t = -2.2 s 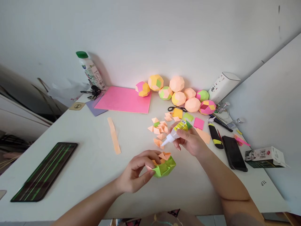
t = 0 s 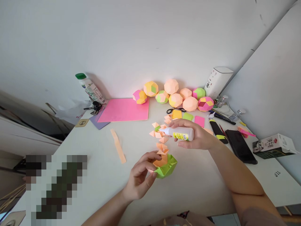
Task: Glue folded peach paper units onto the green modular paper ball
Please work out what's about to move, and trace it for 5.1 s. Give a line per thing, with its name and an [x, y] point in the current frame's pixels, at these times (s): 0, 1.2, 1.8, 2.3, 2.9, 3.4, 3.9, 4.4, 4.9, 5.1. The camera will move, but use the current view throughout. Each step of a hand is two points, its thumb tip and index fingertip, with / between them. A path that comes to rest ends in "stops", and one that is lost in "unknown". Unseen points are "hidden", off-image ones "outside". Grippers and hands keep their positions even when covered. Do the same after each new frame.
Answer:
green and peach unfinished paper ball: [165, 166] [163, 168] [163, 165] [164, 168] [160, 151] [155, 163] [146, 169] [149, 165] [145, 172] [148, 174]
folded peach paper unit: hidden [161, 146] [162, 146] [162, 155] [161, 149] [156, 156] [160, 149] [162, 154] [163, 145] [163, 143]
left hand: [154, 172]/[157, 174] [150, 168]/[152, 170] [152, 163]/[153, 167] [154, 159]/[155, 164] [147, 154]/[149, 141] [146, 152]/[157, 146] [136, 155]/[154, 145] [142, 150]/[156, 145] [135, 160]/[158, 149] [138, 162]/[160, 149]
right hand: [179, 144]/[172, 129] [170, 155]/[162, 152] [165, 146]/[167, 148] [168, 155]/[163, 160] [163, 154]/[164, 159] [159, 167]/[156, 168] [165, 150]/[165, 149] [166, 152]/[166, 149] [163, 146]/[162, 140] [164, 145]/[162, 139]

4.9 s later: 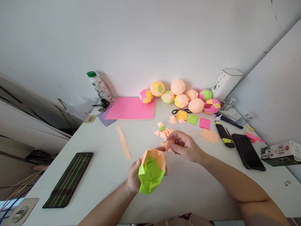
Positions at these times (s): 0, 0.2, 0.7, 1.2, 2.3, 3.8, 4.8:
green and peach unfinished paper ball: [152, 171] [154, 173] [153, 170] [155, 162] stops
folded peach paper unit: [169, 145] [170, 143] [168, 141] [167, 152] [160, 165] stops
left hand: [142, 157]/[165, 149] [145, 160]/[166, 148] [145, 158]/[164, 144] [148, 149]/[159, 144] [152, 149]/[161, 145] [153, 149]/[161, 146] [151, 148]/[158, 145]
right hand: [169, 146]/[168, 140] [170, 145]/[169, 139] [167, 142]/[169, 148] [167, 155]/[168, 161] [160, 169]/[162, 172] stops

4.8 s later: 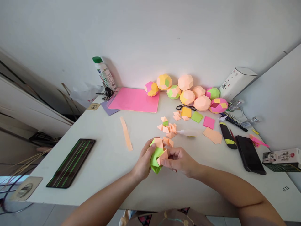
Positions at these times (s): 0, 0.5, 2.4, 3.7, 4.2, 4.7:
right hand: [161, 162]/[163, 165] [161, 160]/[165, 164] [166, 149]/[169, 153] [166, 155]/[165, 151] [165, 159]/[169, 153] [162, 158]/[169, 156]

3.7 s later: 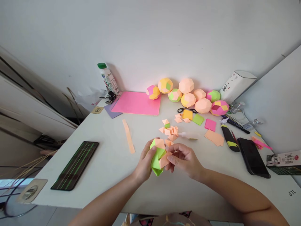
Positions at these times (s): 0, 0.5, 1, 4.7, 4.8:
left hand: [156, 145]/[160, 140] [156, 145]/[161, 141] [158, 145]/[164, 145] [154, 142]/[159, 147] [154, 142]/[159, 147]
right hand: [168, 157]/[168, 153] [167, 161]/[171, 155] [165, 160]/[171, 158] [168, 155]/[169, 152] [168, 155]/[169, 153]

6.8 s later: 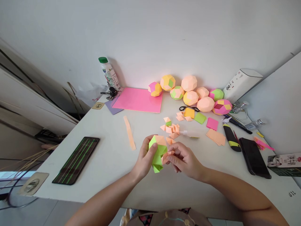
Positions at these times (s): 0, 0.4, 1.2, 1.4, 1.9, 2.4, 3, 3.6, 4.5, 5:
green and peach unfinished paper ball: [159, 154] [160, 156] [175, 162] [174, 161] [173, 160] [174, 158] [172, 162] [172, 162] [173, 163] [173, 157]
folded peach paper unit: [166, 158] [167, 156] [175, 151] [175, 151] [175, 150] [175, 149] [173, 154] [172, 155] [172, 155] [170, 149]
left hand: [156, 142]/[159, 138] [160, 143]/[161, 135] [169, 153]/[170, 148] [170, 154]/[174, 153] [170, 155]/[171, 156] [171, 154]/[173, 153] [172, 158]/[168, 161] [171, 158]/[164, 161] [173, 156]/[168, 160] [166, 147]/[166, 155]
right hand: [169, 155]/[170, 154] [171, 152]/[170, 152] [173, 147]/[170, 140] [173, 149]/[170, 141] [173, 148]/[171, 144] [175, 153]/[179, 156] [174, 159]/[176, 161] [172, 159]/[177, 161] [171, 159]/[175, 161] [179, 158]/[174, 146]

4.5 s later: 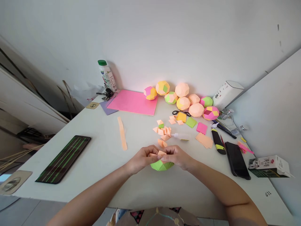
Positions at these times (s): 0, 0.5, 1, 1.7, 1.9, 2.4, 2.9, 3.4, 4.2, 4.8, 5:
green and peach unfinished paper ball: [162, 162] [161, 156] [162, 164] [162, 158] [162, 158] [162, 159] [163, 160] [162, 162] [162, 163] [159, 166] [160, 166]
folded peach paper unit: [161, 154] [160, 148] [157, 156] [155, 152] [155, 153] [155, 154] [156, 156] [156, 158] [156, 157] hidden hidden
left hand: [161, 155]/[157, 159] [156, 146]/[155, 155] [160, 157]/[158, 162] [158, 153]/[157, 156] [158, 153]/[158, 155] [160, 153]/[156, 159] [161, 155]/[157, 160] [161, 157]/[157, 162] [160, 158]/[157, 162] stops
right hand: [159, 158]/[164, 161] [167, 157]/[164, 146] [165, 164]/[161, 151] [165, 161]/[164, 156] [164, 162]/[163, 159] [164, 162]/[164, 159] [163, 161]/[163, 158] [162, 162]/[163, 159] [162, 152]/[161, 153] [173, 137]/[170, 137] [182, 139]/[177, 133]

